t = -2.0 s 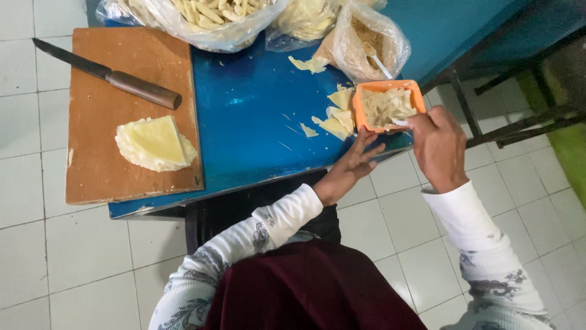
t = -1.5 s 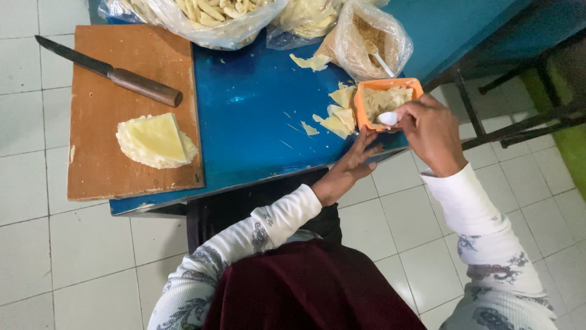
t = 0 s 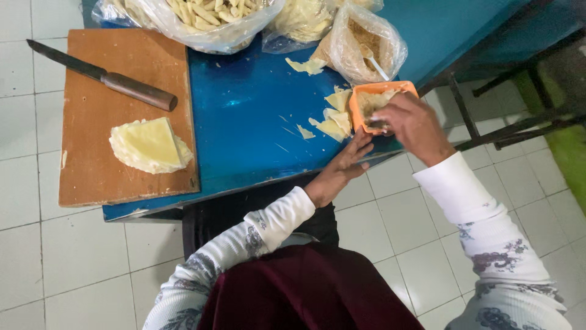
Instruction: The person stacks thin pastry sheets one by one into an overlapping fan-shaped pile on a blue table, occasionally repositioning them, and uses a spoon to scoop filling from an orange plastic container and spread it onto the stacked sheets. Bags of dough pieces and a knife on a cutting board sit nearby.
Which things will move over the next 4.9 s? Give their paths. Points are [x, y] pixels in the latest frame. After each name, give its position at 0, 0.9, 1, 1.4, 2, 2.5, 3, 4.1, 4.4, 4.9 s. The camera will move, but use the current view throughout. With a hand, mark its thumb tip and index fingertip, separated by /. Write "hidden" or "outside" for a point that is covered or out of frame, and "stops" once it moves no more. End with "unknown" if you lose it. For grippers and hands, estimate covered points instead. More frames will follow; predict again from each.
small bunch of thin yellow pastry sheets: [149, 141] [149, 141] [149, 141] [149, 141] [156, 170] [162, 163] [213, 146] [241, 153] [249, 149] [253, 153]
left hand: [367, 167]/[361, 126] [192, 193]/[192, 176] [143, 188]/[145, 173] [136, 180]/[103, 163] [158, 167]/[146, 156] [157, 167]/[149, 155] [233, 146]/[224, 138] [242, 155]/[243, 143] [254, 151]/[255, 145] [260, 150]/[259, 144]
right hand: [389, 116]/[381, 112] [404, 136]/[398, 123] [376, 157]/[369, 143] [342, 160]/[343, 141] [199, 187]/[195, 170] [199, 147]/[202, 143] [243, 146]/[237, 138] [285, 117]/[275, 106] [260, 154]/[262, 144] [275, 144]/[272, 147]

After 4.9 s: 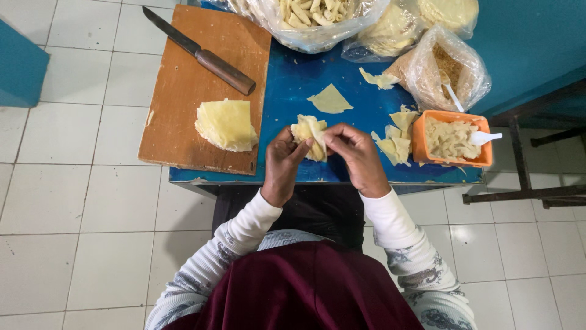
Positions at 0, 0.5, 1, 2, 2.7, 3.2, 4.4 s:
small bunch of thin yellow pastry sheets: [309, 137] [302, 136] [302, 137] [302, 147] [300, 138] [304, 139] [298, 136]
thin yellow pastry sheet: [317, 134] [348, 79] [323, 105] [329, 107] hidden hidden hidden
thin yellow pastry sheet: hidden hidden hidden [322, 137] [326, 110] [329, 114] hidden
left hand: [311, 138]/[311, 131] [302, 137]/[297, 130] [303, 136]/[296, 133] [306, 141]/[301, 138] [295, 139]/[290, 130] [301, 142]/[298, 134] [290, 139]/[290, 133]
right hand: [328, 137]/[324, 139] [354, 93]/[354, 90] [331, 116]/[328, 109] [329, 136]/[328, 137] [335, 127]/[333, 123] [305, 152]/[315, 136] [340, 122]/[333, 115]

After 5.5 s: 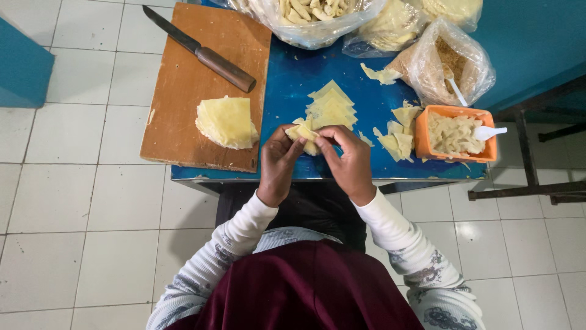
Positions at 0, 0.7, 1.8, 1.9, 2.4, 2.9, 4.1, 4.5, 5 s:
small bunch of thin yellow pastry sheets: [304, 135] [299, 144] [304, 148] [304, 149] [307, 151] [308, 153] [307, 151] [312, 154] [297, 148]
thin yellow pastry sheet: hidden [355, 102] [329, 123] [329, 123] [329, 123] [329, 123] hidden hidden hidden
thin yellow pastry sheet: hidden hidden [314, 146] [313, 144] [315, 144] [322, 150] [331, 126] [331, 126] hidden
thin yellow pastry sheet: hidden hidden hidden hidden hidden hidden hidden [324, 153] [334, 132]
left hand: [303, 137]/[305, 129] [296, 140]/[293, 136] [309, 147]/[305, 139] [313, 149]/[307, 141] [314, 150]/[306, 152] [305, 146]/[310, 144] [311, 144]/[307, 143] [308, 149]/[312, 146] [289, 147]/[296, 143]
right hand: [316, 137]/[318, 133] [361, 111]/[359, 104] [322, 145]/[320, 141] [322, 148]/[318, 147] [323, 148]/[319, 149] [336, 146]/[330, 147] [310, 166]/[322, 147] [329, 149]/[327, 149] [342, 137]/[338, 136]

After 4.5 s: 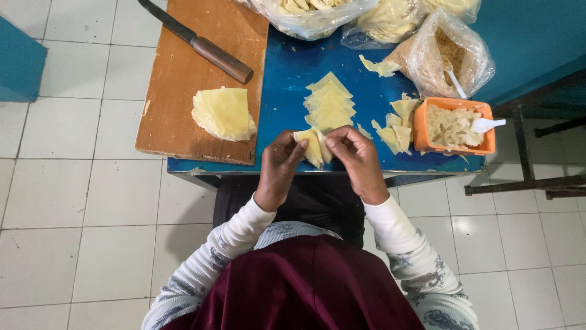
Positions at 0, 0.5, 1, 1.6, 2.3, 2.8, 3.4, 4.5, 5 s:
small bunch of thin yellow pastry sheets: [310, 146] [296, 140] [297, 138] [309, 145] [294, 142] [307, 135] [311, 142] [293, 149] [321, 160]
thin yellow pastry sheet: [323, 145] [333, 124] [331, 129] [331, 123] hidden hidden hidden hidden hidden
thin yellow pastry sheet: hidden hidden hidden [317, 139] [329, 134] [331, 125] [331, 125] hidden hidden
left hand: [307, 141]/[310, 138] [287, 139]/[294, 135] [288, 138]/[298, 135] [303, 139]/[305, 144] [285, 137]/[292, 142] [295, 135]/[310, 135] [305, 142]/[310, 145] [291, 145]/[276, 134] [320, 154]/[311, 137]
right hand: [328, 141]/[326, 141] [341, 129]/[338, 127] [330, 150]/[328, 141] [323, 146]/[322, 143] [337, 153]/[333, 146] [317, 154]/[324, 140] [324, 144]/[326, 140] [333, 171]/[325, 158] [333, 161]/[335, 160]

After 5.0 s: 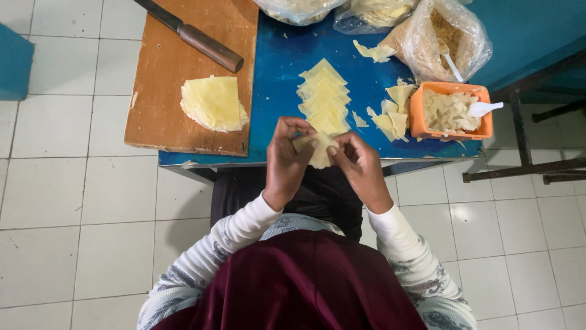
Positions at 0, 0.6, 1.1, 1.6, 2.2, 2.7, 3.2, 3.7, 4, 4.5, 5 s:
left hand: [316, 141]/[306, 124] [318, 144]/[315, 125] [323, 169]/[326, 148] [323, 168]/[327, 148] [322, 170]/[327, 149] [322, 168]/[328, 148] [318, 166]/[318, 147] [317, 164]/[317, 148] [318, 155]/[315, 127] [322, 144]/[316, 119] [322, 137]/[316, 116]
right hand: [330, 149]/[332, 147] [332, 145]/[343, 132] [432, 91]/[428, 79] [436, 149]/[446, 114] [416, 144]/[433, 105] [412, 144]/[435, 113] [357, 153]/[327, 129] [362, 150]/[328, 131] [360, 140]/[327, 120] [358, 135]/[327, 106] [366, 121]/[327, 109]

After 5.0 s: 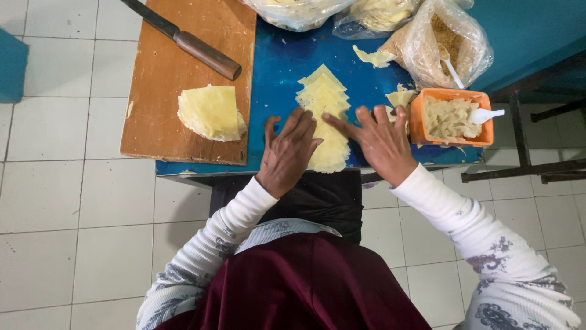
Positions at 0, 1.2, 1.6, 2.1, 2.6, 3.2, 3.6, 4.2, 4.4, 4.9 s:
left hand: [320, 142]/[314, 122] [314, 124]/[313, 104] [315, 124]/[313, 103] [313, 124]/[312, 103] [310, 120]/[310, 99] [309, 120]/[307, 98] [309, 119]/[307, 97] [308, 120]/[306, 97] [310, 120]/[308, 95] [312, 169]/[314, 150]
right hand: [364, 126]/[325, 115] [447, 125]/[428, 115] [450, 133]/[432, 126] [450, 123]/[430, 117] [351, 92]/[326, 76] [354, 81]/[316, 70] [349, 92]/[311, 66] [355, 81]/[327, 65] [356, 107]/[341, 67] [353, 178]/[335, 132]

